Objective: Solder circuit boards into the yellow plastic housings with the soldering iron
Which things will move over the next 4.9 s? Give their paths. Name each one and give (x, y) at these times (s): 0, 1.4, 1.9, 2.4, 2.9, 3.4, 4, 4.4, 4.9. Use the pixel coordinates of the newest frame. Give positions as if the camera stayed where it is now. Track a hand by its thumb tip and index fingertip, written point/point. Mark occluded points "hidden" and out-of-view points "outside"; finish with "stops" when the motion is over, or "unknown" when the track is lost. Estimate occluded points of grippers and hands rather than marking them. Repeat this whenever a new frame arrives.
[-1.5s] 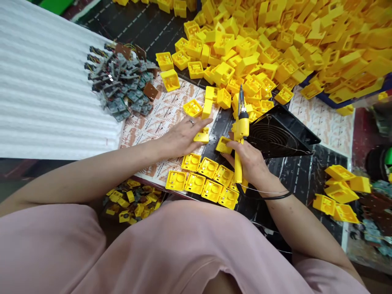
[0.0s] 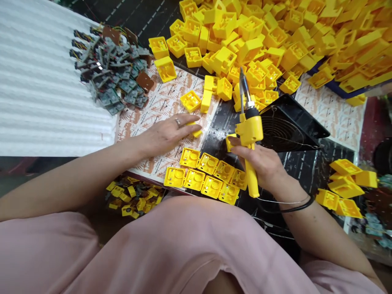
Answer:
yellow soldering iron: (250, 131) (258, 136) (250, 128) (248, 130) (249, 129) (247, 128) (247, 132) stops
yellow plastic housing: (232, 143) (240, 155) hidden hidden hidden hidden hidden hidden hidden
yellow plastic housing: (195, 129) (226, 152) stops
yellow plastic housing: (206, 101) hidden (204, 118) (199, 122) (206, 131) (210, 141) stops
yellow plastic housing: (190, 101) (190, 101) (190, 101) (190, 101) (190, 101) (195, 102) (187, 117) (184, 119) (184, 118)
left hand: (190, 135)/(198, 132) (219, 120)/(220, 113) (201, 134)/(200, 106) (196, 136)/(195, 110) (196, 120)/(200, 115) (199, 112)/(201, 98) (184, 112)/(200, 107) (183, 113)/(203, 114) (188, 104)/(195, 105)
right hand: (239, 155)/(226, 149) (243, 163)/(240, 155) (234, 154)/(231, 149) (232, 155)/(230, 151) (232, 153)/(229, 150) (233, 154)/(230, 151) (232, 157)/(228, 152) stops

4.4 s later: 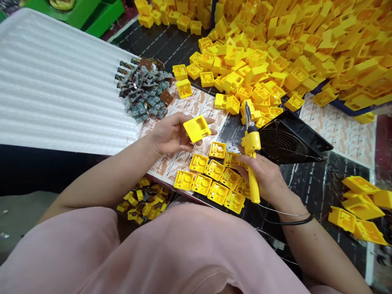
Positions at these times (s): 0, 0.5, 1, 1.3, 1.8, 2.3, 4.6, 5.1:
yellow soldering iron: (251, 143) (251, 143) (256, 145) (257, 152) (266, 160) (261, 154) (272, 184) (274, 180)
yellow plastic housing: (197, 128) (197, 128) (183, 142) (186, 132) (205, 154) (201, 143) (202, 148) (202, 148)
white ridged plastic tray: (70, 88) (70, 88) (70, 88) (70, 88) (70, 88) (70, 88) (96, 78) (128, 99)
pile of wired circuit boards: (145, 90) (145, 90) (145, 90) (145, 90) (145, 90) (145, 90) (98, 154) (97, 149)
left hand: (197, 123)/(213, 125) (202, 116)/(206, 117) (190, 137)/(193, 128) (189, 127)/(181, 127) (200, 193)/(210, 158) (221, 183)/(227, 153) outside/(17, 40) (123, 47)/(114, 36)
right hand: (237, 167)/(234, 161) (237, 166)/(235, 162) (242, 168)/(240, 162) (243, 171)/(242, 167) (239, 192)/(245, 174) (240, 188)/(243, 173) (250, 197)/(248, 197) (254, 192)/(248, 191)

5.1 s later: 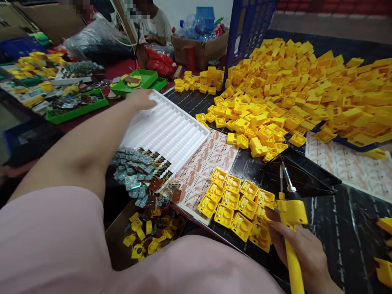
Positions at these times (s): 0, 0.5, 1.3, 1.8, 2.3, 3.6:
yellow soldering iron: (292, 212) (303, 208) (316, 214) stops
yellow plastic housing: hidden hidden (228, 149) (236, 164) hidden hidden
yellow plastic housing: hidden hidden (245, 147) (254, 160) hidden (258, 151)
white ridged plastic tray: (164, 137) (150, 130) stops
pile of wired circuit boards: (141, 174) (142, 168) (143, 155) stops
left hand: (168, 107)/(163, 101) (221, 136)/(218, 118) (242, 141)/(250, 137) (251, 146)/(257, 161) unknown
right hand: (273, 225)/(267, 223) (284, 215)/(276, 217) (293, 221)/(288, 224) (290, 219)/(290, 221) (293, 222)/(290, 222) (291, 223)/(289, 224)

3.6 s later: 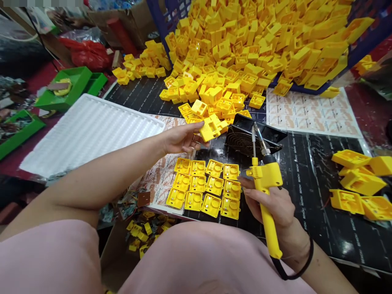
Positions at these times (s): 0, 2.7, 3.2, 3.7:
left hand: (209, 123)/(208, 136) (167, 194)/(171, 194) (175, 192)/(181, 190) (178, 192)/(179, 195)

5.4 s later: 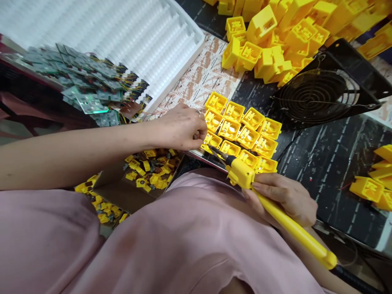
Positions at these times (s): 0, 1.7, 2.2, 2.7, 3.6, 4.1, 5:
yellow soldering iron: (243, 174) (263, 154) (278, 142) (241, 142) (247, 142) (236, 143) (250, 136)
left hand: (199, 138)/(194, 142) (146, 82)/(147, 91) (202, 112)/(203, 116) (197, 118)/(195, 122) (198, 120)/(195, 122) (198, 119)/(196, 122) (201, 116)/(201, 115)
right hand: (243, 185)/(254, 191) (265, 165)/(279, 156) (277, 154)/(298, 140) (240, 155)/(250, 155) (253, 154)/(259, 156) (235, 157)/(244, 159) (248, 155)/(274, 124)

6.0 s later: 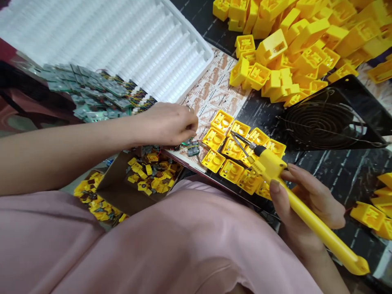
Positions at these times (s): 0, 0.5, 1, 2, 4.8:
yellow soldering iron: (269, 166) (269, 167) (260, 165) (245, 161) (289, 157)
left hand: (189, 131)/(188, 134) (189, 129)/(183, 133) (206, 133)/(206, 134) (209, 128)/(203, 131) (212, 89)/(211, 97)

